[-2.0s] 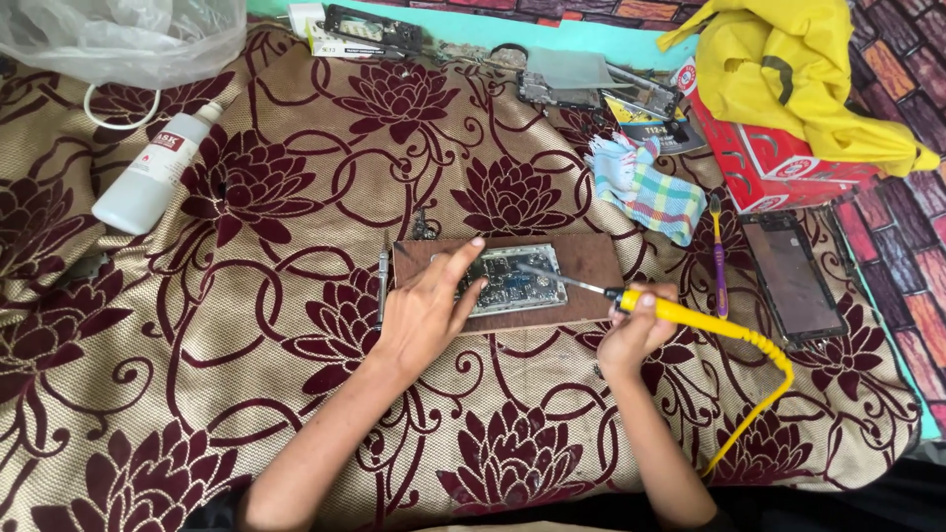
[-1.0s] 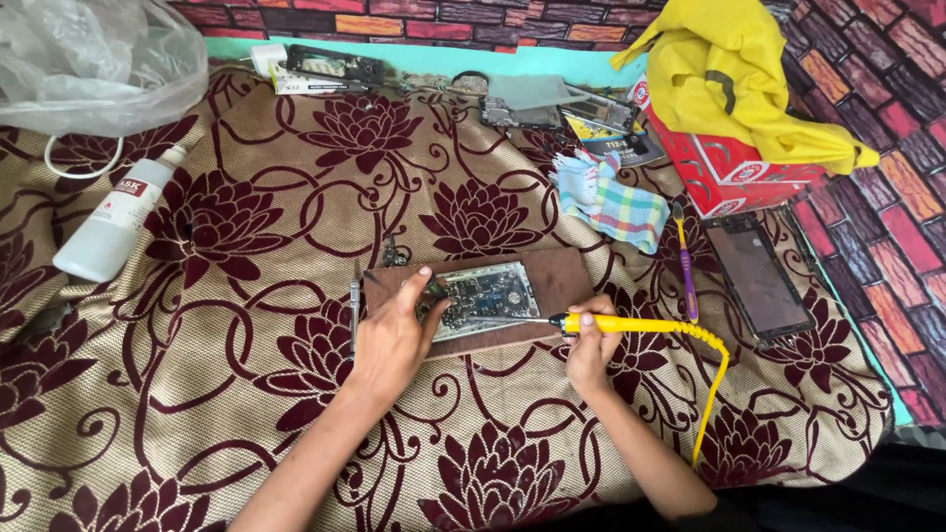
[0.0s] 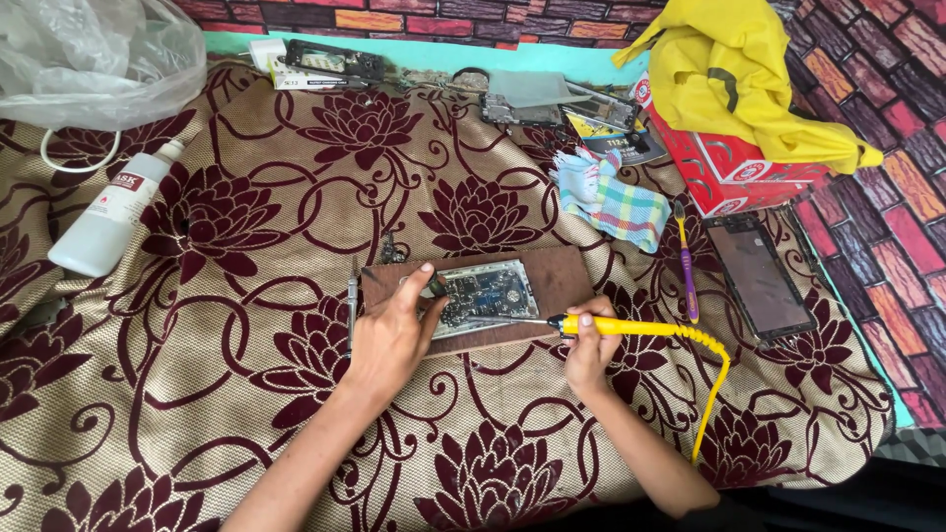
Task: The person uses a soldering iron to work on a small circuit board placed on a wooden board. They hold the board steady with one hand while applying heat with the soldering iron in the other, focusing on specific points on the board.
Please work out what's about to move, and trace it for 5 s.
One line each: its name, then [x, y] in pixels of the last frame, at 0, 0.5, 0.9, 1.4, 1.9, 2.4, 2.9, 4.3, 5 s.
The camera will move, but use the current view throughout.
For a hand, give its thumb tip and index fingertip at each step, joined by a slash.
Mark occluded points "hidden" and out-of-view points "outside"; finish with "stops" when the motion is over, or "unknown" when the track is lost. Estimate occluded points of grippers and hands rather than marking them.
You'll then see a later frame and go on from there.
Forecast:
right hand: [584, 313]/[573, 315] [583, 314]/[572, 315] [581, 315]/[571, 317] [577, 314]/[568, 316] [575, 314]/[568, 315] [573, 319]/[563, 318] [571, 317]/[563, 318] [572, 320]/[567, 322] [567, 324]/[565, 322]

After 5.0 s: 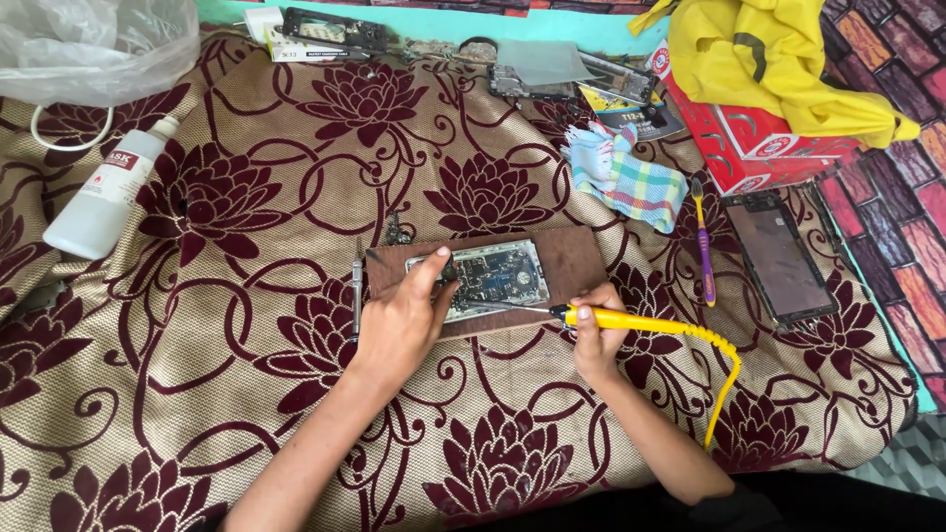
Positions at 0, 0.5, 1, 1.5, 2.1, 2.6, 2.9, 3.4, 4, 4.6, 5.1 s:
left hand: [449, 282]/[434, 247] [451, 284]/[437, 248] [451, 282]/[436, 250] [451, 283]/[437, 250] [451, 283]/[437, 252] [449, 281]/[433, 245] [457, 286]/[452, 257] [452, 283]/[441, 250] stops

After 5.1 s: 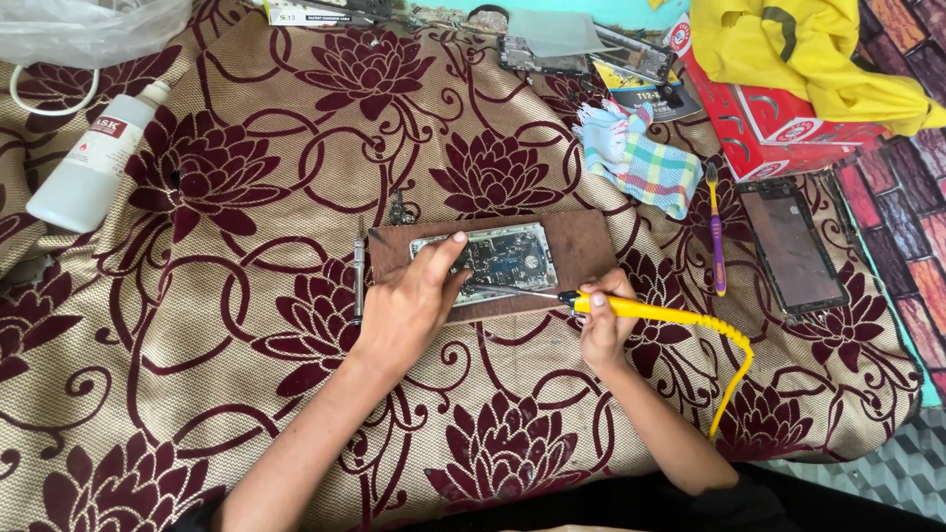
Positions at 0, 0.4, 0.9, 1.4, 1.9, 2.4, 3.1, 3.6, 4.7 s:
yellow soldering iron: [616, 306] [624, 304] [629, 301] [627, 304] [628, 303] [633, 300] stops
left hand: [466, 271]/[452, 235] [456, 265]/[432, 223] [457, 265]/[435, 228] [458, 264]/[437, 229] [458, 265]/[435, 229] [458, 265]/[435, 229] [460, 267]/[447, 234] [456, 267]/[438, 224] [464, 277]/[447, 237]
right hand: [597, 293]/[590, 295] [606, 293]/[598, 293] [613, 286]/[607, 293] [611, 288]/[605, 294] [612, 287]/[607, 293] [617, 283]/[612, 292] [610, 283]/[606, 290] [612, 285]/[609, 291] [617, 283]/[617, 292]

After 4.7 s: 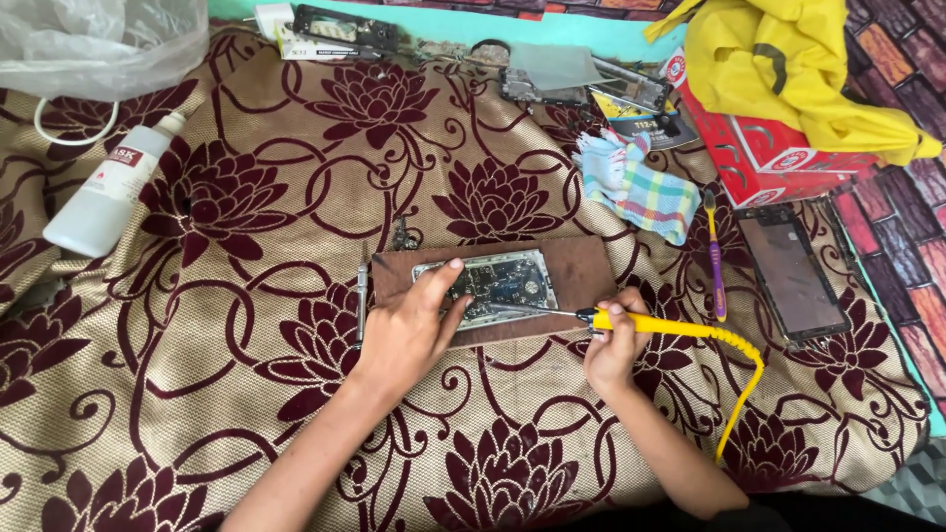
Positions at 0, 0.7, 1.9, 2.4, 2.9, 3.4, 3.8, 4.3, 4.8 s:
left hand: [464, 299]/[447, 261] [464, 295]/[450, 261] [463, 296]/[467, 263] stops

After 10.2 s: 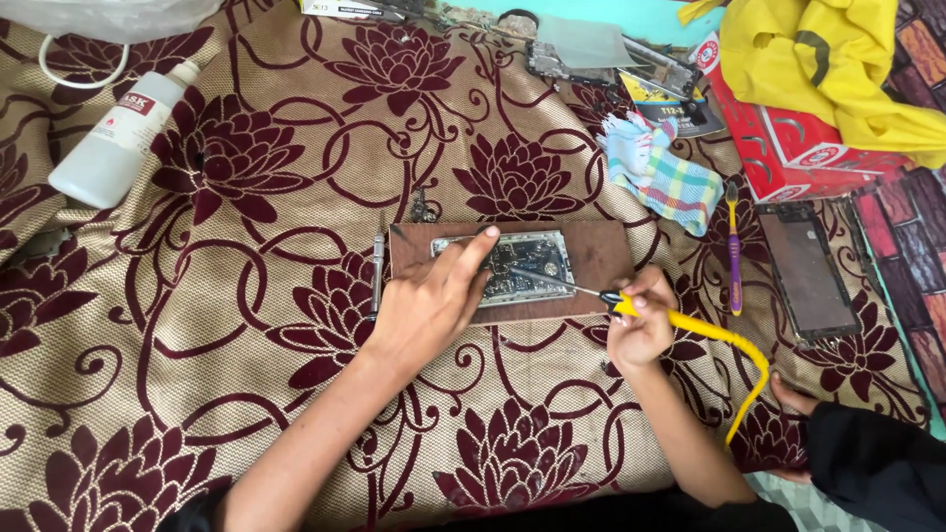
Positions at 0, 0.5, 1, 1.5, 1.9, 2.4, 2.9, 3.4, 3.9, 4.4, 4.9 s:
yellow soldering iron: [656, 315] [640, 322] [637, 328] [642, 325] [638, 325] stops
right hand: [643, 298]/[634, 298] [625, 308]/[618, 309] [624, 315]/[618, 315] [630, 309]/[625, 313] [626, 309]/[622, 313] stops

